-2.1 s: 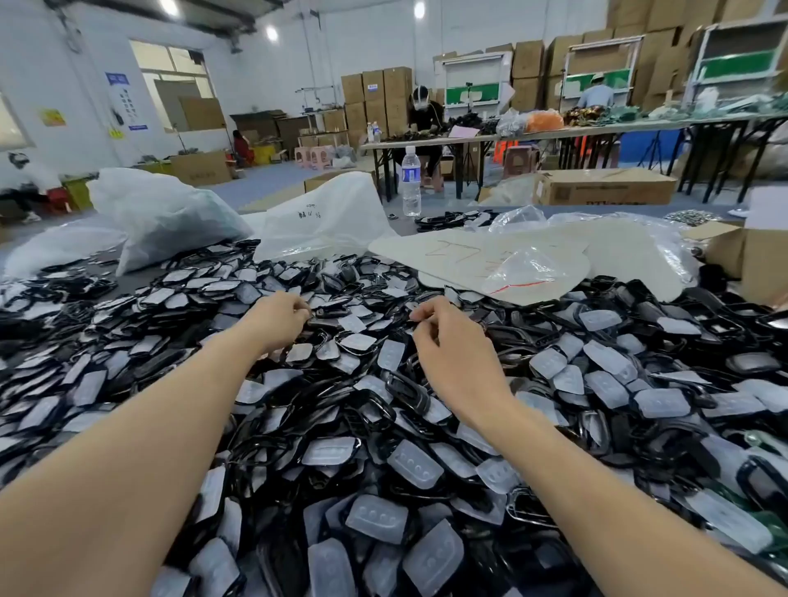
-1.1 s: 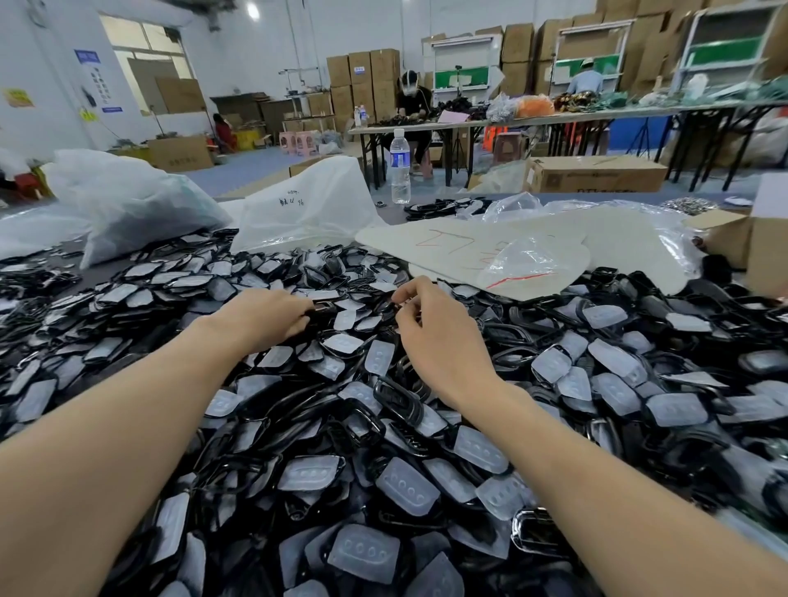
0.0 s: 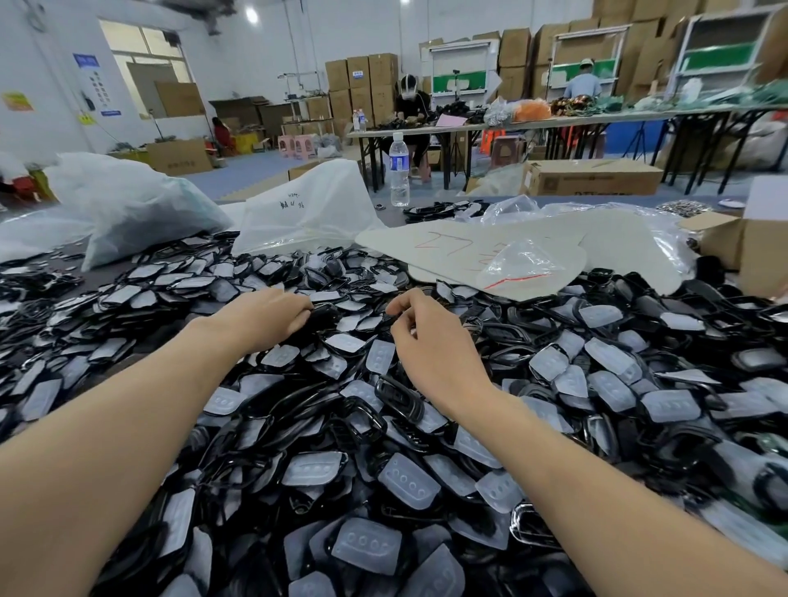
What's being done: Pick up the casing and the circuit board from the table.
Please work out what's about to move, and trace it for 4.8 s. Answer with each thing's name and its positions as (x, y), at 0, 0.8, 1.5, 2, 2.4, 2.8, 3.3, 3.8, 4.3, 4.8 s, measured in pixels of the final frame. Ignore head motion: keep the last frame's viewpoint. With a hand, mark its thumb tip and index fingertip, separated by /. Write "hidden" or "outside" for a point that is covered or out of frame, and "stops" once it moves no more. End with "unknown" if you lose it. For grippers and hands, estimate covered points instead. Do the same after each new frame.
black casing half with grey button pad: hidden (429, 314) (746, 484) outside outside outside (756, 555) outside outside outside
left hand: (307, 307)/(302, 313) (422, 298)/(427, 313) outside outside outside outside (767, 591)/outside outside outside outside
right hand: (401, 314)/(387, 314) (438, 290)/(429, 289) outside/(779, 498) outside outside outside outside outside outside outside

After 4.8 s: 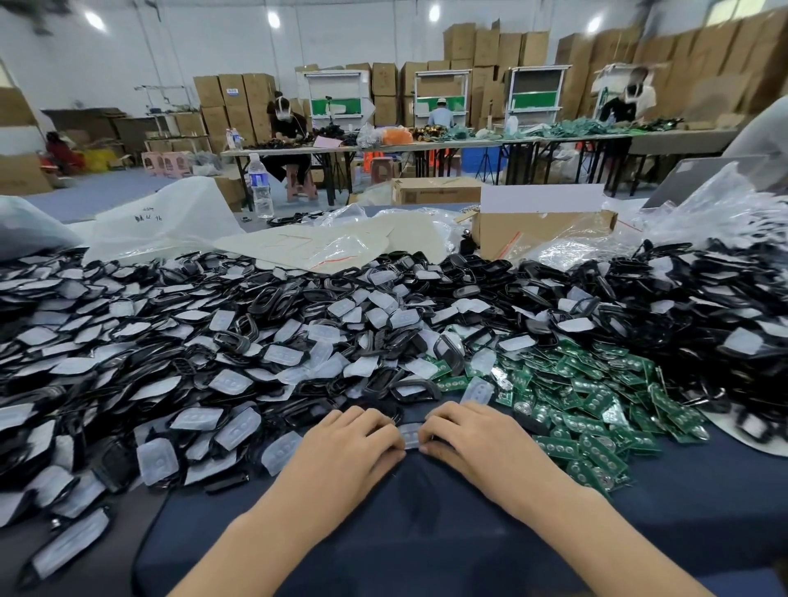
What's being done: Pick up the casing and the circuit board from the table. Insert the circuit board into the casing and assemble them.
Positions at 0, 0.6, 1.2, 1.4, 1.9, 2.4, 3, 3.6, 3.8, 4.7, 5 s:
green circuit board: hidden hidden hidden hidden (426, 286) (388, 287) (393, 292) (403, 302) (401, 298) (418, 294) (416, 299)
plain black casing half: hidden hidden hidden hidden hidden hidden (465, 263) (446, 296) (436, 302) (432, 295) (421, 297)
left hand: (402, 451)/(394, 457) (391, 412)/(396, 409) (532, 384)/(521, 351) (520, 375)/(516, 361) (422, 293)/(433, 265) (395, 292)/(392, 271) (398, 289)/(396, 271) (406, 297)/(406, 286) (402, 291)/(404, 277) (410, 296)/(410, 289) (407, 297)/(410, 287)
right hand: (419, 443)/(423, 438) (434, 412)/(434, 413) (553, 282)/(549, 273) (547, 278)/(542, 272) (484, 305)/(484, 296) (475, 279)/(469, 269) (457, 258)/(460, 274) (466, 281)/(438, 283) (449, 293)/(431, 291) (442, 293)/(437, 287) (433, 297)/(428, 292)

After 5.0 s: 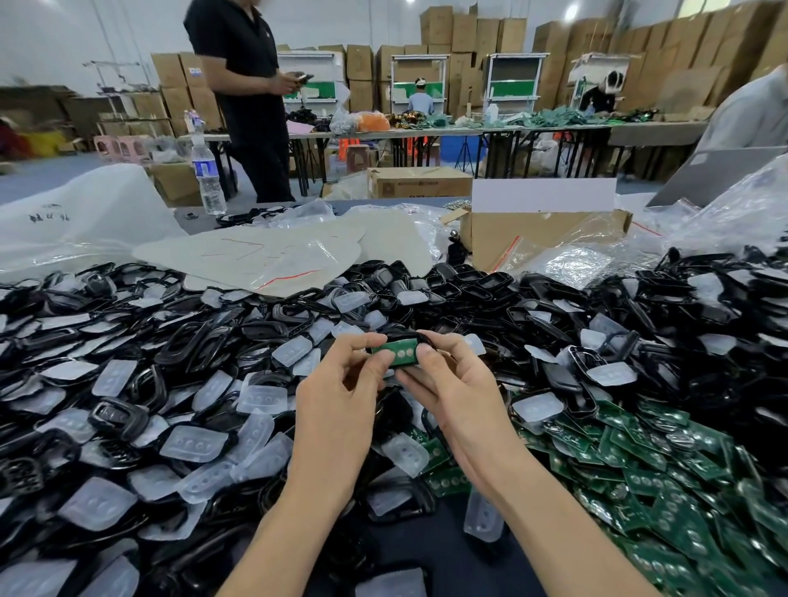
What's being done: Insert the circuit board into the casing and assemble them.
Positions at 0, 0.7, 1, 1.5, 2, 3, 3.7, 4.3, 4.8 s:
black casing half with grey button pad: (393, 585) (393, 585) (393, 585) (393, 585) (393, 585) (382, 420) (398, 377) stops
green circuit board: (398, 352) (392, 353) (393, 350) (401, 352) (415, 372) (429, 453) hidden hidden hidden
plain black casing half: (405, 346) (400, 349) (401, 346) (401, 348) (416, 371) (428, 458) (427, 420) (437, 418) (439, 425)
left hand: (384, 351)/(388, 338) (384, 348)/(374, 346) (390, 347)/(379, 341) (386, 344)/(387, 349) (378, 364)/(378, 356) (380, 414)/(376, 408) (401, 371)/(409, 363) (379, 369)/(398, 357) (378, 384)/(389, 349)
right hand: (422, 346)/(414, 338) (407, 353)/(409, 341) (411, 351)/(412, 337) (407, 349)/(411, 332) (402, 374)/(415, 363) (406, 392)/(390, 408) (416, 366)/(407, 373) (420, 362)/(422, 378) (416, 365)/(418, 380)

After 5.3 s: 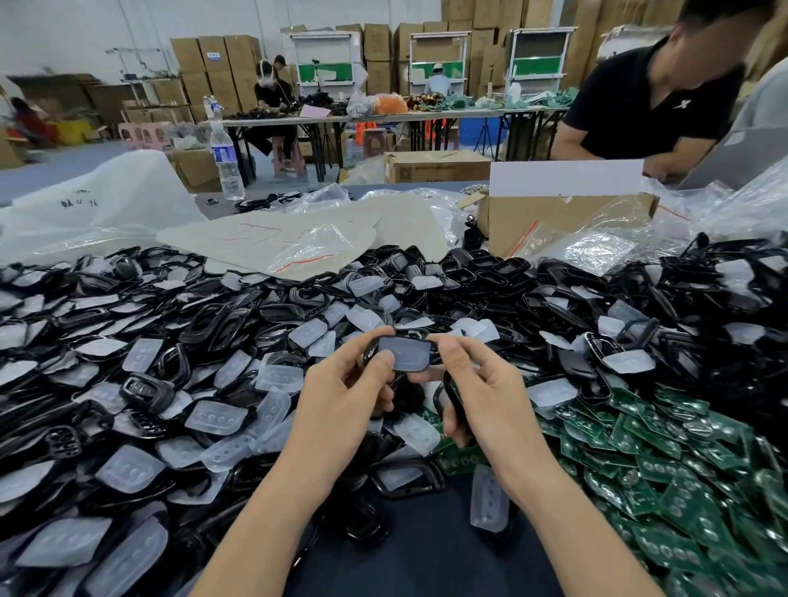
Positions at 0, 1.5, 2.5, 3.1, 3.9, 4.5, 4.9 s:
black casing half with grey button pad: (403, 353) (400, 360) (383, 344) (382, 344) (405, 348) (418, 359) (414, 358)
green circuit board: (451, 390) hidden (457, 387) (439, 357) (441, 372) (444, 374) (437, 367)
plain black casing half: (454, 395) (462, 394) (459, 392) (442, 359) (444, 372) (446, 373) (438, 369)
left hand: (388, 353)/(401, 328) (388, 358)/(399, 334) (388, 348)/(387, 364) (382, 347)/(376, 324) (402, 361)/(407, 320) (413, 373)/(414, 333) (406, 375)/(410, 332)
right hand: (443, 339)/(422, 342) (427, 373)/(437, 361) (464, 327)/(432, 343) (429, 364)/(425, 330) (426, 369)/(412, 368) (427, 377)/(421, 387) (416, 367)/(403, 376)

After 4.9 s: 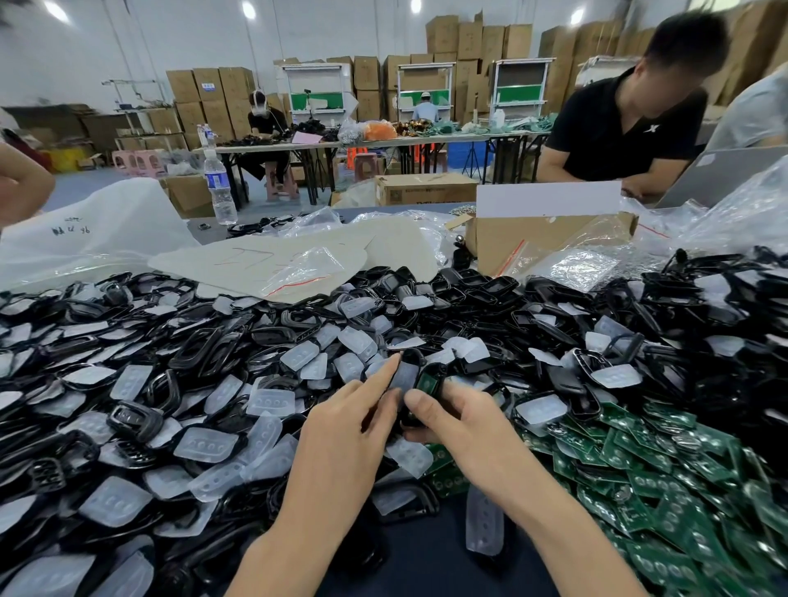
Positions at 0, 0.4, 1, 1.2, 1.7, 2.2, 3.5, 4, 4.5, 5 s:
black casing half with grey button pad: (404, 378) (411, 379) (418, 388) (419, 379) (421, 381) (413, 385) (408, 379) (412, 382) stops
left hand: (396, 396)/(400, 352) (399, 405)/(410, 350) (429, 407)/(428, 369) (420, 400)/(426, 365) (420, 395)/(423, 359) (419, 397)/(420, 365) (373, 389)/(397, 374) (412, 395)/(414, 368) (390, 395)/(409, 378) (417, 392)/(422, 376)
right hand: (405, 386)/(393, 396) (405, 387)/(392, 381) (427, 363)/(399, 378) (436, 353)/(396, 374) (435, 355)/(404, 368) (440, 352)/(404, 365) (441, 368)/(400, 354) (438, 368)/(405, 358) (437, 371)/(406, 357) (433, 380)/(403, 361)

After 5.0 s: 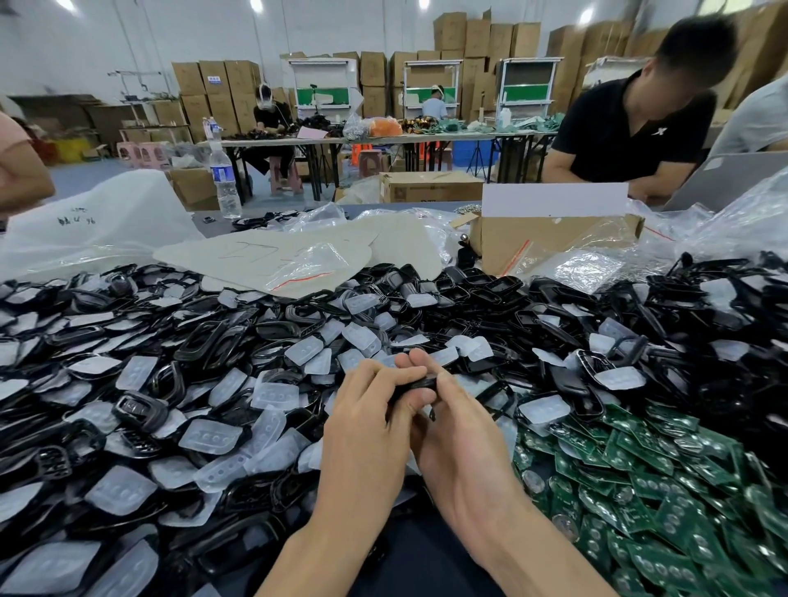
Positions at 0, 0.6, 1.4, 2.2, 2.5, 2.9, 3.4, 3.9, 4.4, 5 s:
black casing half with grey button pad: (414, 383) (414, 382) (418, 379) (425, 381) (422, 381) (423, 373) (403, 370) (407, 375) (415, 376) (418, 371)
plain black casing half: (417, 386) (417, 386) (422, 383) (428, 385) (425, 385) (426, 377) (404, 366) (408, 380) (416, 380) (419, 376)
left hand: (420, 389)/(426, 373) (409, 389)/(428, 374) (424, 386)/(427, 351) (411, 392)/(424, 365) (432, 389)/(435, 358) (430, 382)/(425, 351) (388, 352)/(401, 354) (369, 352)/(399, 378) (427, 378)/(423, 364) (415, 382)/(422, 354)
right hand: (436, 377)/(407, 358) (436, 378)/(406, 354) (434, 375)/(411, 345) (437, 377)/(414, 348) (441, 370)/(404, 354) (453, 365)/(414, 345) (431, 359)/(402, 340) (436, 368)/(407, 381) (444, 368)/(418, 376) (429, 378)/(431, 373)

